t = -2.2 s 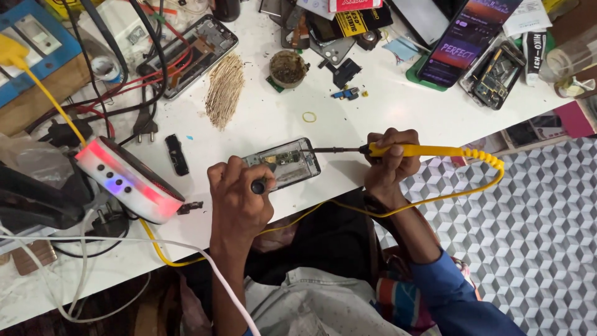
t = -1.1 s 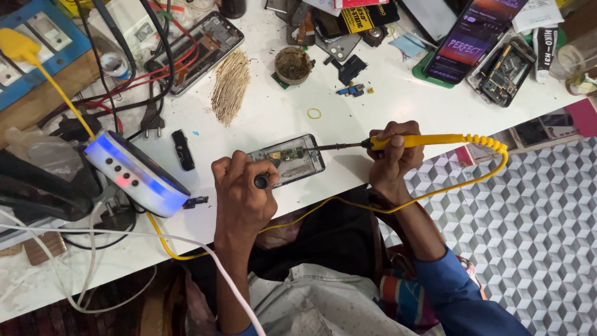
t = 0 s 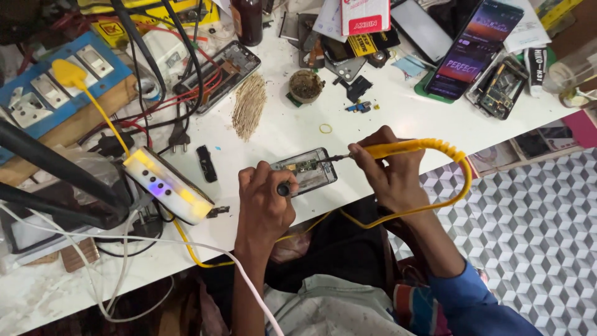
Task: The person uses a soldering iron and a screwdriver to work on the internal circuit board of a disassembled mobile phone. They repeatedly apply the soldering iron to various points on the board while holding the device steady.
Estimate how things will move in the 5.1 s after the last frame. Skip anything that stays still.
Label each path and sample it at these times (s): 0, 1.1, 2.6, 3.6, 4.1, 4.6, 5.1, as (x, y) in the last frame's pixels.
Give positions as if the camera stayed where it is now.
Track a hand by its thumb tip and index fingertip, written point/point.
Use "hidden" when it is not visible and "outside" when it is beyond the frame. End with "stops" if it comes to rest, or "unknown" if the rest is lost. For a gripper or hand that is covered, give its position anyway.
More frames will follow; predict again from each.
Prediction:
yellow soldering iron: (382, 149) (393, 94) (395, 97) (413, 146) (410, 145) (410, 146) (400, 149)
right hand: (353, 147)/(360, 148) (387, 95)/(388, 84) (400, 97)/(391, 90) (415, 140)/(402, 140) (411, 138)/(397, 140) (413, 140)/(400, 142) (390, 138)/(385, 146)

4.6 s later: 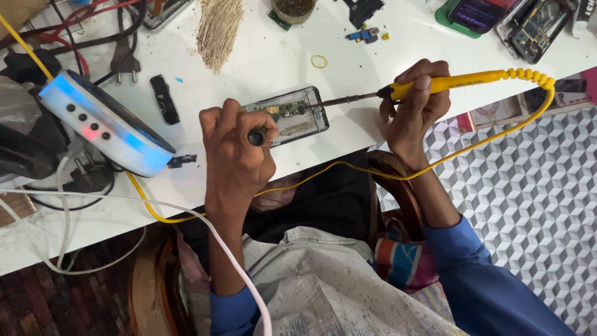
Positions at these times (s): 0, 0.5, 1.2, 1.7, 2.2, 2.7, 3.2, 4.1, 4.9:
yellow soldering iron: (420, 86) (408, 90) (376, 72) (373, 67) (369, 68) (367, 68) (345, 72) (317, 25) (308, 36)
black and green screwdriver: (257, 136) (255, 134) (250, 123) (263, 118) (248, 112) (232, 100) (180, 90) stops
disassembled phone with exposed green circuit board: (285, 118) (285, 115) (281, 109) (273, 111) (266, 111) (268, 113) (320, 108) stops
left hand: (265, 126)/(265, 128) (262, 130)/(264, 130) (258, 118)/(257, 113) (265, 138)/(274, 120) (260, 125)/(269, 112) (228, 123)/(244, 97) (372, 82)/(374, 29) (332, 45)/outside (328, 44)/(326, 20)
right hand: (426, 78)/(408, 81) (398, 74)/(390, 84) (346, 66)/(353, 78) (341, 67)/(351, 79) (339, 63)/(347, 77) (340, 65)/(347, 81) (309, 102)/(326, 73) (454, 10)/outside outside/(499, 76)

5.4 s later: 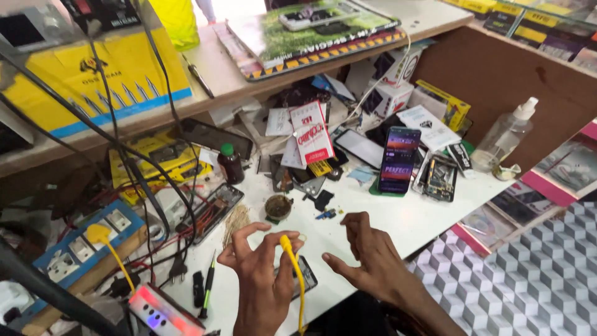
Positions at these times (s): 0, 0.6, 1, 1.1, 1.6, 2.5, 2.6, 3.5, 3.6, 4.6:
yellow soldering iron: (286, 245) (284, 248) (282, 251) (280, 250) (287, 256) (282, 260) (282, 261) (290, 267) (288, 269) (289, 276)
left hand: (293, 250)/(293, 236) (289, 254)/(291, 232) (285, 253)/(287, 231) (285, 252)/(285, 233) (296, 255)/(291, 234) (290, 255)/(289, 248) (291, 258)/(290, 250) (298, 269)/(302, 258) (298, 271)/(302, 261) (304, 278)/(301, 261)
right hand: (333, 257)/(356, 228) (337, 239)/(356, 224) (333, 242)/(348, 219) (334, 243)/(348, 220) (332, 246)/(346, 223) (330, 246)/(341, 227) (330, 246)/(340, 229) (331, 249)/(337, 244) (331, 251)/(335, 245) (339, 243)/(355, 221)

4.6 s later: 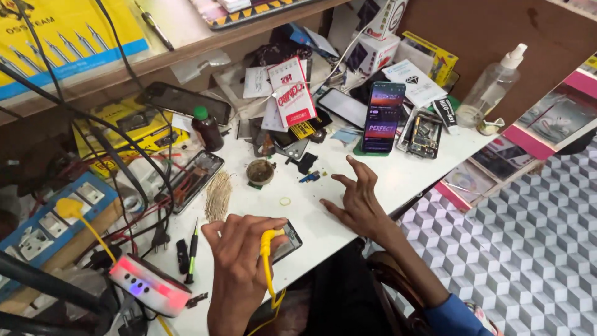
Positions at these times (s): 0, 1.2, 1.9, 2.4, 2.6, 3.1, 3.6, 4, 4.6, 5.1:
yellow soldering iron: (271, 236) (302, 263) (281, 239) (247, 231) (280, 250) (275, 252) (284, 246) (287, 247) (276, 260) (283, 257)
smartphone with lit purple screen: (382, 118) (382, 118) (382, 118) (382, 118) (382, 118) (385, 118) (385, 119) (385, 120) (387, 130) (389, 126)
left hand: (286, 237)/(281, 220) (301, 268)/(312, 257) (282, 238)/(290, 226) (258, 233)/(264, 218) (289, 238)/(287, 226) (296, 247)/(287, 237) (306, 242)/(296, 234) (305, 243)/(296, 234) (296, 250)/(287, 243) (287, 251)/(291, 241)
right hand: (324, 204)/(339, 181) (335, 103)/(319, 122) (343, 132)/(332, 128) (347, 197)/(355, 188) (374, 174)/(401, 153) (375, 133)/(405, 103) (372, 136)/(407, 106) (371, 137)/(405, 108) (382, 132)/(416, 118) (376, 143)/(406, 114)

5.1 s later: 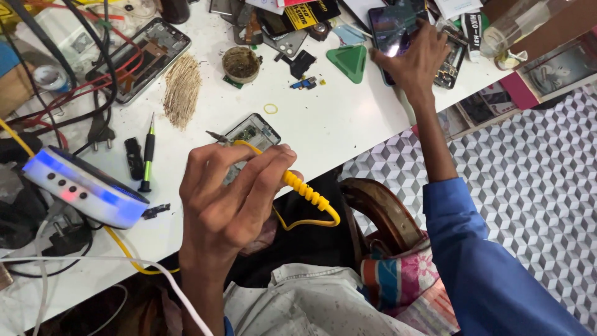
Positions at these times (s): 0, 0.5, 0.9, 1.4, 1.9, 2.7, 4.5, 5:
yellow soldering iron: (272, 168) (248, 176) (277, 186) (272, 194) (281, 190) (290, 185) (295, 193) (268, 172)
smartphone with lit purple screen: (396, 35) (416, 36) (373, 35) (432, 32) (403, 23) (407, 26) (388, 37) (388, 37)
left hand: (276, 161)/(286, 149) (271, 166)/(262, 158) (305, 176)/(293, 163) (302, 181)/(286, 173) (307, 182)/(291, 169) (301, 174)/(294, 163) (295, 180)/(298, 171) (303, 196)/(303, 186)
right hand: (376, 56)/(420, 24) (401, 47)/(481, 5) (350, 29)/(396, 6) (404, 28)/(463, 12) (376, 19)/outside (380, 18)/(407, 11) (451, 38)/(466, 10) (383, 80)/(415, 59)

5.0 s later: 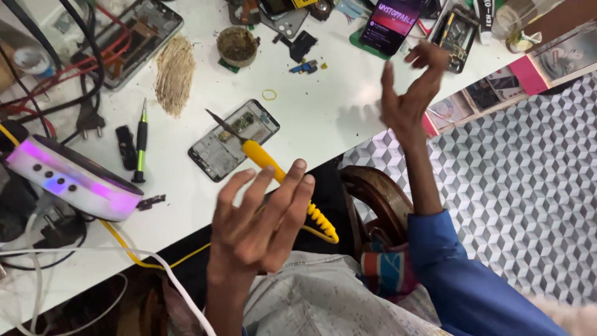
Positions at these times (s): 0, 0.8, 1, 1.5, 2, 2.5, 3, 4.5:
yellow soldering iron: (266, 163) (316, 160) (325, 160) (370, 94) (380, 103) (365, 109) (376, 97) (339, 53)
black and green screwdriver: (142, 140) (142, 140) (142, 140) (142, 140) (138, 140) (164, 130) (188, 132) (216, 76)
left hand: (303, 187)/(303, 178) (358, 219)/(363, 198) (365, 220)/(373, 197) (230, 181)/(192, 166) (180, 162)/(138, 126) (170, 153)/(148, 138) (191, 136)/(178, 138) (218, 80)/(211, 49)
right hand: (388, 63)/(423, 40) (324, 181)/(339, 161) (324, 175)/(335, 154) (387, 96)/(375, 91) (404, 107)/(391, 98) (382, 109)/(368, 104) (395, 97)/(380, 90) (347, 59)/(340, 43)

